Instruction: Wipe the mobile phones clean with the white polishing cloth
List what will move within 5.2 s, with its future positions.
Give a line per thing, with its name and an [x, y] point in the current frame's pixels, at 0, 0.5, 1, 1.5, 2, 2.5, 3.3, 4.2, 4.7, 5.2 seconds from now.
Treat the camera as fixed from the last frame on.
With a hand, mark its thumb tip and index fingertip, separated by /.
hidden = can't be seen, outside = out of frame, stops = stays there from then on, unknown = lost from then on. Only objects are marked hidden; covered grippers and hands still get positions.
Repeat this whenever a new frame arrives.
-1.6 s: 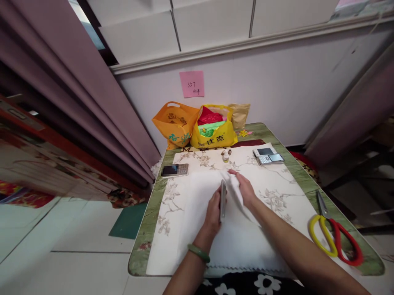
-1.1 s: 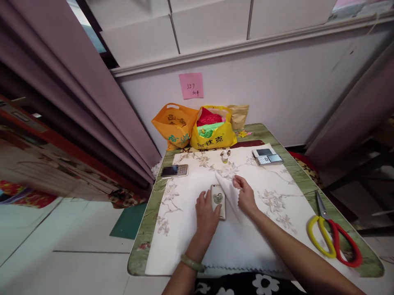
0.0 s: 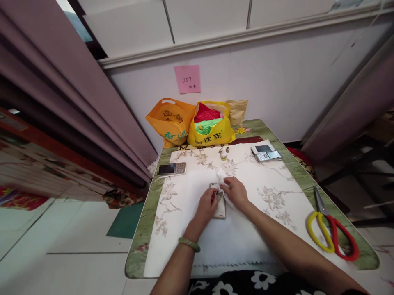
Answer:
gold smartphone with ring holder: [218, 200] [218, 201] [221, 208] [220, 199] [218, 201] [220, 201] [217, 201] [217, 205] [218, 207] [217, 202]
left hand: [216, 197]/[219, 193] [216, 197]/[218, 196] [218, 201]/[216, 192] [217, 211]/[217, 192] [220, 210]/[216, 194] [215, 208]/[221, 199] [217, 201]/[217, 203] stops
right hand: [223, 187]/[223, 185] [223, 195]/[227, 195] [238, 181]/[243, 188] [238, 184]/[239, 187] [225, 190]/[226, 189] [233, 184]/[239, 191] [239, 185]/[244, 192] [210, 188]/[211, 186] [209, 185]/[211, 185] [216, 189]/[213, 188]

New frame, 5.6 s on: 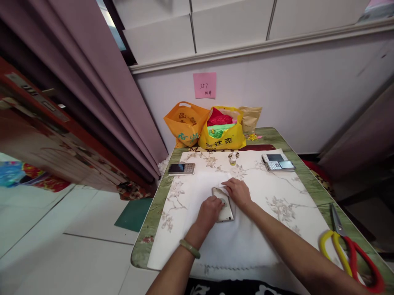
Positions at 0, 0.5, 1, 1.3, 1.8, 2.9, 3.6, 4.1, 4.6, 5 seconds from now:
gold smartphone with ring holder: [223, 205] [223, 208] [223, 212] [221, 205] [226, 209] [223, 209] [226, 208] [232, 216] [226, 210] [225, 203]
white polishing cloth: [231, 232] [225, 235] [223, 236] [229, 234] [232, 232] [228, 233] [233, 236] [240, 236] [244, 224] [243, 225]
left hand: [222, 204]/[222, 208] [222, 200]/[223, 205] [223, 201]/[222, 204] [221, 201]/[222, 204] [222, 212]/[225, 206] [222, 209]/[224, 208] [223, 205]/[224, 208] [226, 209]/[231, 209] [222, 200]/[222, 204] [225, 192]/[220, 200]
right hand: [225, 188]/[223, 186] [223, 217]/[220, 215] [225, 216]/[221, 212] [234, 208]/[228, 201] [217, 195]/[213, 190] [235, 215]/[227, 210] [243, 211]/[236, 206] [254, 187]/[250, 184] [264, 172]/[259, 180] [259, 184]/[268, 191]

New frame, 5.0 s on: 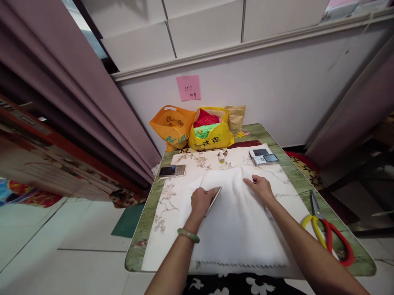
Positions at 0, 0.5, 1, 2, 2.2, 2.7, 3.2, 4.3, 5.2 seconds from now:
gold smartphone with ring holder: [213, 201] [224, 205] [223, 210] [224, 207] [223, 206] [223, 206] [220, 212] [218, 206] [227, 210]
white polishing cloth: [231, 220] [233, 227] [231, 229] [226, 229] [226, 227] [226, 228] [220, 230] [220, 228] [231, 230]
left hand: [212, 190]/[208, 198] [221, 202]/[223, 196] [221, 202]/[224, 202] [221, 208]/[225, 204] [221, 208]/[225, 204] [221, 206]/[224, 205] [217, 199]/[220, 204] [217, 198]/[221, 201] [223, 214]/[226, 204]
right hand: [244, 179]/[253, 185] [238, 186]/[240, 191] [233, 211]/[230, 210] [217, 190]/[220, 190] [220, 188]/[223, 190] [226, 189]/[230, 191] [217, 210]/[219, 209] [222, 233]/[214, 217] [223, 199]/[210, 197]

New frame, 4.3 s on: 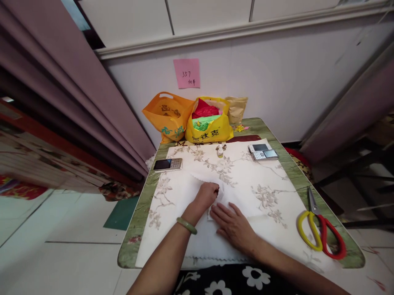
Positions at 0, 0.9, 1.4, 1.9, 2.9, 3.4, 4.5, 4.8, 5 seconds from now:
gold smartphone with ring holder: [216, 202] [225, 206] [224, 206] [223, 202] [225, 196] hidden [228, 183] [223, 193] [223, 195]
white polishing cloth: [218, 225] [229, 226] [225, 224] [232, 222] [225, 221] [226, 216] [229, 225] [231, 230] [230, 230]
left hand: [215, 194]/[219, 197] [222, 210]/[224, 200] [219, 203]/[221, 205] [214, 193]/[215, 191] [202, 185]/[202, 189] [222, 197]/[221, 188] [226, 196]/[226, 194] [216, 181]/[215, 188] [217, 177]/[215, 184]
right hand: [221, 229]/[213, 214] [221, 195]/[208, 193] [238, 215]/[227, 205] [245, 183]/[241, 179] [227, 190]/[228, 193] unknown

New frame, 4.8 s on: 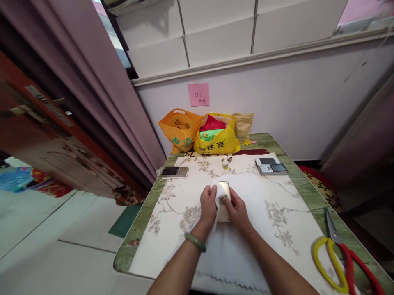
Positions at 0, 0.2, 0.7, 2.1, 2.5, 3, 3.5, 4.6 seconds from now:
gold smartphone with ring holder: [223, 202] [224, 204] [227, 192] [223, 206] [225, 197] [231, 191] stops
left hand: [216, 188]/[215, 196] [218, 184]/[216, 191] [219, 197]/[220, 200] [215, 184]/[212, 181] [219, 191]/[219, 190] [226, 201]/[224, 196] [225, 188]/[226, 188] [222, 195]/[222, 192]
right hand: [225, 197]/[226, 185] [226, 198]/[225, 188] [237, 191]/[234, 185] [223, 206]/[222, 205] [231, 194]/[231, 202] [238, 191]/[235, 199] [235, 193]/[233, 200] [238, 189]/[236, 190]

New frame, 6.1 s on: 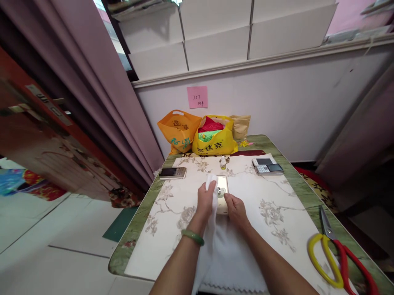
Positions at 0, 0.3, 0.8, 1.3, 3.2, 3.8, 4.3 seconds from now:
gold smartphone with ring holder: [222, 194] [227, 188] [226, 199] [224, 192] [222, 194] [228, 188] [219, 189]
left hand: [215, 181]/[215, 185] [224, 198]/[225, 195] [216, 184]/[214, 185] [222, 189]/[220, 188] [211, 181]/[210, 184] [221, 189]/[221, 188] [205, 182]/[213, 185]
right hand: [225, 195]/[227, 205] [232, 191]/[229, 195] [233, 190]/[234, 197] [236, 189]/[233, 197] [230, 190]/[226, 196] [241, 186]/[235, 187] [225, 195]/[224, 198]

